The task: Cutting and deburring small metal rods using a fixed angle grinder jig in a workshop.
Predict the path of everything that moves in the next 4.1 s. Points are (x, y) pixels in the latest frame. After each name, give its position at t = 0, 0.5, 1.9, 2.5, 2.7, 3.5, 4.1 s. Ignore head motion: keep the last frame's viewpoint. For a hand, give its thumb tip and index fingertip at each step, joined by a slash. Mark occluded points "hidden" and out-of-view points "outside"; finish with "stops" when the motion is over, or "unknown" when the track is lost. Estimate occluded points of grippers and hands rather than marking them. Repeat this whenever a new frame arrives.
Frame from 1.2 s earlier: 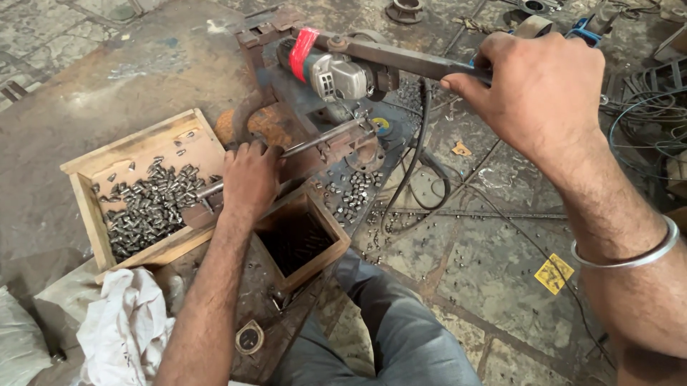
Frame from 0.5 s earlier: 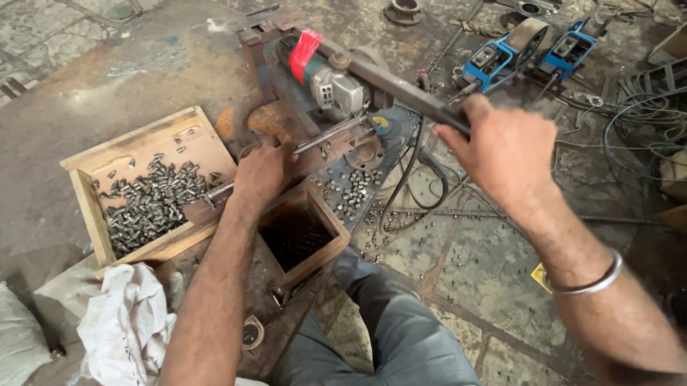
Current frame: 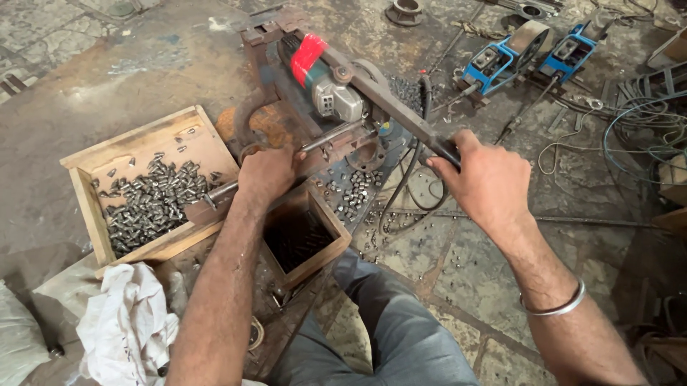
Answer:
left hand: (301, 154)/(287, 158) (302, 155)/(288, 158) (302, 152)/(292, 153) stops
right hand: (430, 161)/(458, 148) (430, 163)/(457, 150) (425, 163)/(452, 160) (432, 162)/(466, 163) (431, 163)/(463, 159) (427, 167)/(453, 166) (427, 170)/(448, 161)

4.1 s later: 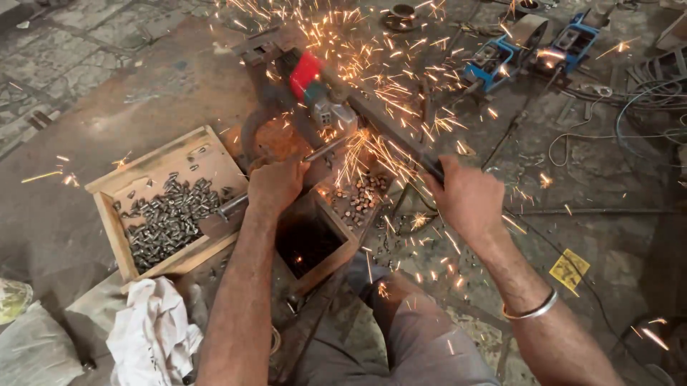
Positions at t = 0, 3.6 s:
long steel rod: (288, 172) (209, 310)
left hand: (306, 164)/(297, 162) (201, 297)/(214, 294)

